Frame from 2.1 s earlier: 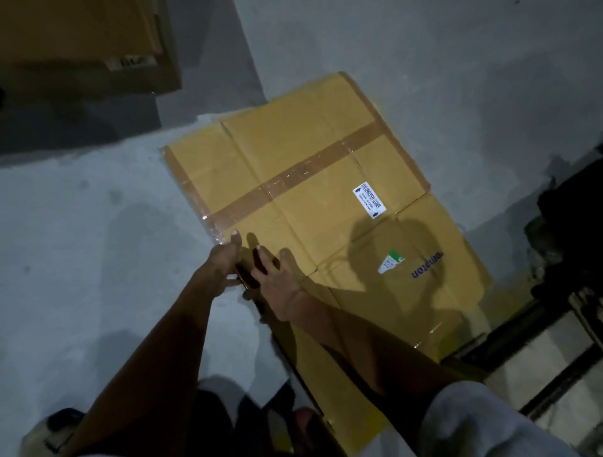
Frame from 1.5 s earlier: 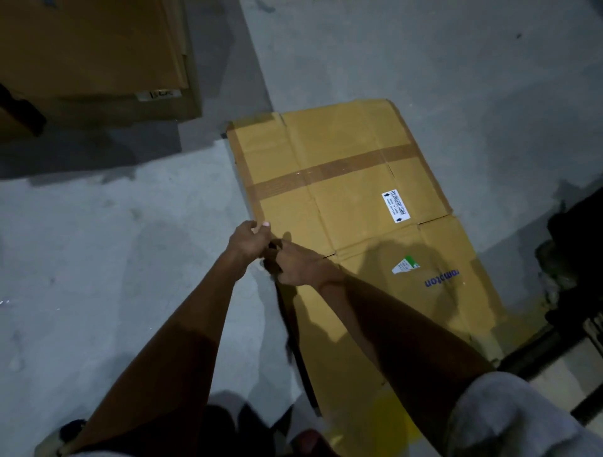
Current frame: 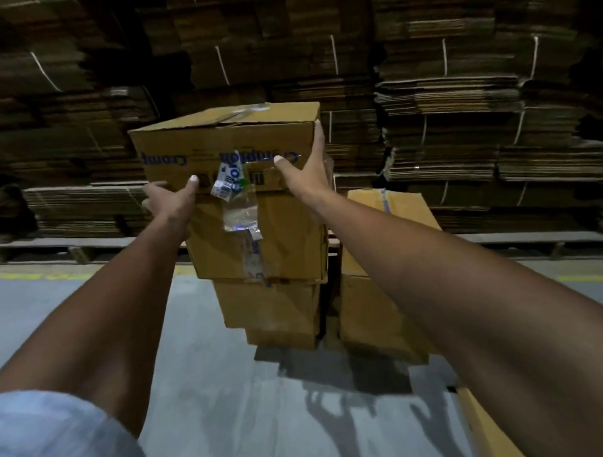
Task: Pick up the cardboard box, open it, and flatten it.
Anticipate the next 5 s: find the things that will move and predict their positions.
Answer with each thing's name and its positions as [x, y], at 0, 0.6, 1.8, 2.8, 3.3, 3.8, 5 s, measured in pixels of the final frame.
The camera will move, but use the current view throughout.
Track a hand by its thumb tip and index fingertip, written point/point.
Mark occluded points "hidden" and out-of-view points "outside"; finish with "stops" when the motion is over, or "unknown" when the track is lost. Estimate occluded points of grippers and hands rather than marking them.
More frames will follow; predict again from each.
shallow Crompton cardboard box: [234, 151] [225, 158] outside outside outside outside outside
left hand: [195, 177]/[165, 180] [140, 146]/[137, 186] unknown
right hand: [277, 155]/[321, 120] [308, 142]/[334, 165] outside outside outside outside outside

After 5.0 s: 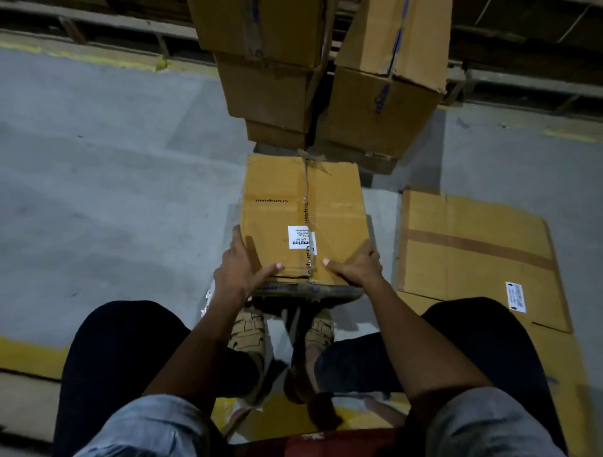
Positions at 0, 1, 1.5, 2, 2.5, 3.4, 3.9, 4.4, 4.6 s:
shallow Crompton cardboard box: [303, 226] [304, 225] [306, 229] [305, 227] [294, 234] [307, 233] [310, 231] [309, 233] [307, 239]
left hand: [283, 264]/[239, 227] [261, 270]/[231, 246] [261, 270]/[232, 248] [260, 265]/[297, 237] [227, 281]/[244, 241] [259, 250]/[255, 208] [261, 237]/[263, 224] [252, 245]/[255, 226] [248, 243]/[248, 223]
right hand: [323, 261]/[369, 239] [380, 256]/[375, 260] [349, 263]/[363, 245] [314, 283]/[322, 259] [312, 282]/[319, 268] [290, 234]/[294, 234] [296, 221]/[306, 230] [303, 232]/[328, 216] [298, 293]/[296, 222]

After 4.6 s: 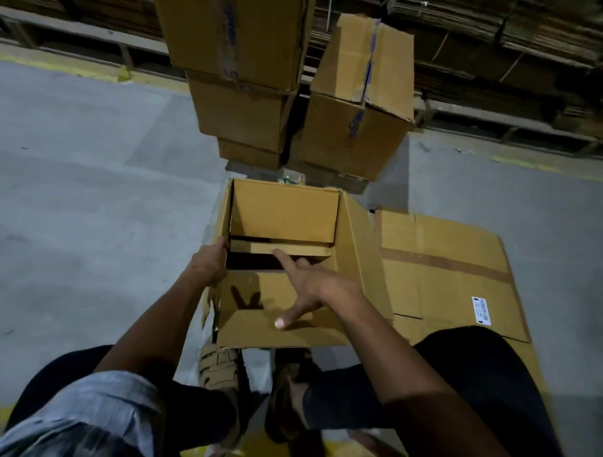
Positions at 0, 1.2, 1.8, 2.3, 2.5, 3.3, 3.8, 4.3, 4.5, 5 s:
shallow Crompton cardboard box: [287, 264] [296, 271] [295, 265] [296, 262] [301, 261] [298, 253] [306, 253] [319, 258] [326, 249] [311, 242]
left hand: [224, 268]/[223, 246] [242, 260]/[244, 222] [242, 258]/[246, 231] [251, 253]/[255, 224] [246, 252]/[253, 221] [244, 237]/[243, 233] [249, 218]/[251, 205] [249, 217]/[250, 198] [251, 204]/[253, 185] [249, 201]/[249, 182]
right hand: [281, 325]/[277, 247] [255, 266]/[260, 242] [265, 259]/[272, 245] [266, 256]/[270, 237] [258, 244]/[272, 229] [282, 199]/[298, 164] [310, 176]/[327, 145] [339, 188]/[369, 156] [280, 274]/[278, 232] [264, 227]/[291, 205]

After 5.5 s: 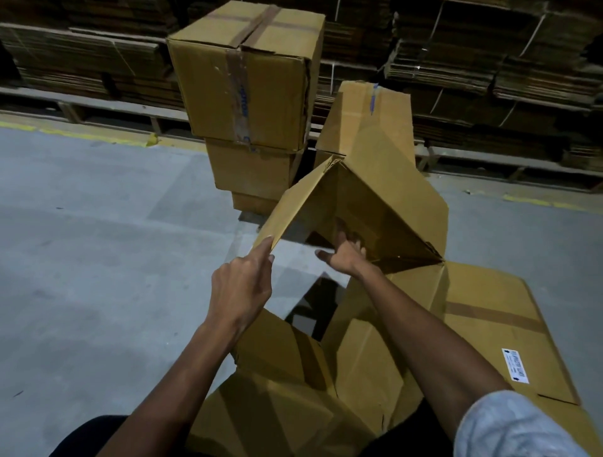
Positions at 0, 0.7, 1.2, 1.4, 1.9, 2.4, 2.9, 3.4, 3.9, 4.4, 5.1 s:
shallow Crompton cardboard box: [334, 297] [301, 308] [283, 295] [276, 299] [253, 311] [272, 320] [281, 306] [261, 298] [263, 299] [252, 315] [254, 320]
left hand: [269, 263]/[270, 241] [236, 251]/[236, 234] [208, 243]/[203, 231] [214, 243]/[208, 235] [221, 249]/[181, 234] [233, 274]/[160, 280] [244, 257]/[216, 276] [231, 219]/[216, 229] [246, 236]/[237, 245] [236, 257]/[232, 257] [232, 263]/[227, 259]
right hand: [317, 249]/[339, 226] [261, 378]/[266, 330] [321, 320]/[352, 310] [326, 332]/[327, 324] [292, 340]/[285, 339] [301, 336]/[295, 342] [288, 313]/[292, 301] [295, 295]/[284, 318] [280, 303]/[277, 309] [278, 327]/[273, 336] [280, 340]/[300, 342]

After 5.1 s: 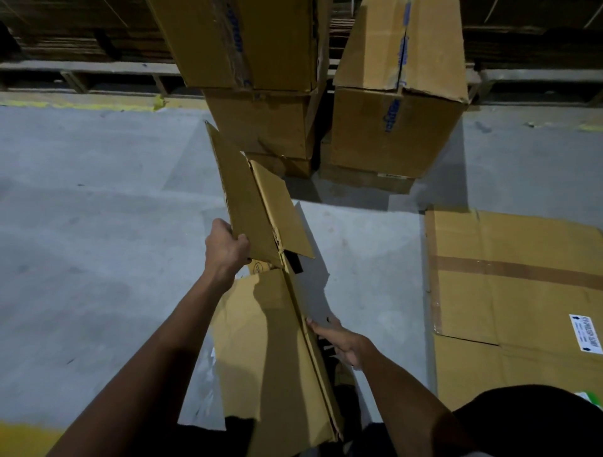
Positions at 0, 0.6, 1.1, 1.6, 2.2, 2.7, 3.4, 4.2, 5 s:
shallow Crompton cardboard box: [273, 297] [292, 303] [275, 295] [274, 297] [292, 259] [295, 250] [301, 250] [383, 247] outside
left hand: [241, 236]/[235, 232] [250, 237]/[245, 235] [251, 251]/[250, 246] [275, 238]/[263, 244] [280, 210]/[277, 217] [283, 219]/[282, 219] [287, 208]/[282, 205] [386, 202]/[392, 195] outside
right hand: [304, 317]/[327, 314] [339, 276]/[350, 286] [256, 258]/[275, 247] [284, 283]/[265, 261] [354, 237]/[361, 247] [392, 219]/[380, 246] [406, 190]/[407, 197] [422, 215]/[466, 188] outside

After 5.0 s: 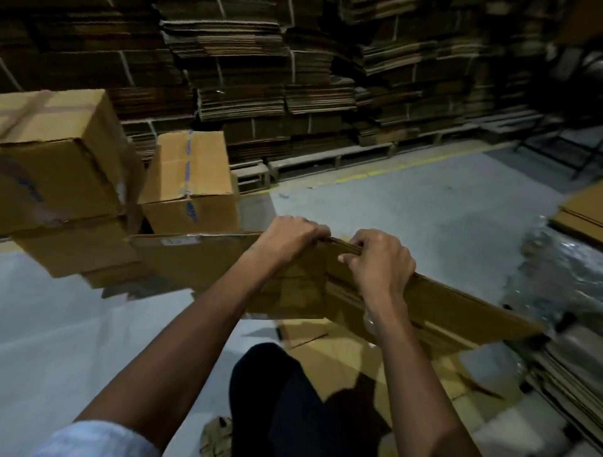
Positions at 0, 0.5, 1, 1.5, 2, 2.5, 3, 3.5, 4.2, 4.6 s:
shallow Crompton cardboard box: [325, 283] [398, 274] [363, 314] [351, 318] [352, 316] [351, 316] [336, 320] [355, 332] stops
tall taped cardboard box: [57, 165] [57, 165] [57, 165] [57, 165] [57, 165] [57, 165] [57, 165] [57, 165] [57, 165] [32, 165]
left hand: [324, 237]/[332, 230] [374, 241]/[380, 242] [285, 312]/[284, 305] [300, 319]/[296, 320] [316, 325]/[313, 332] [312, 329]/[311, 333] [288, 331]/[275, 334] [175, 233]/[161, 230] [29, 212]/outside [26, 220]/outside
right hand: [342, 251]/[350, 244] [413, 264]/[408, 261] [317, 322]/[319, 314] [311, 344]/[328, 325] [308, 337]/[334, 325] [307, 355]/[329, 329] [300, 347]/[312, 336] [231, 243]/[243, 231] [86, 192]/[114, 185] [84, 207]/[119, 195]

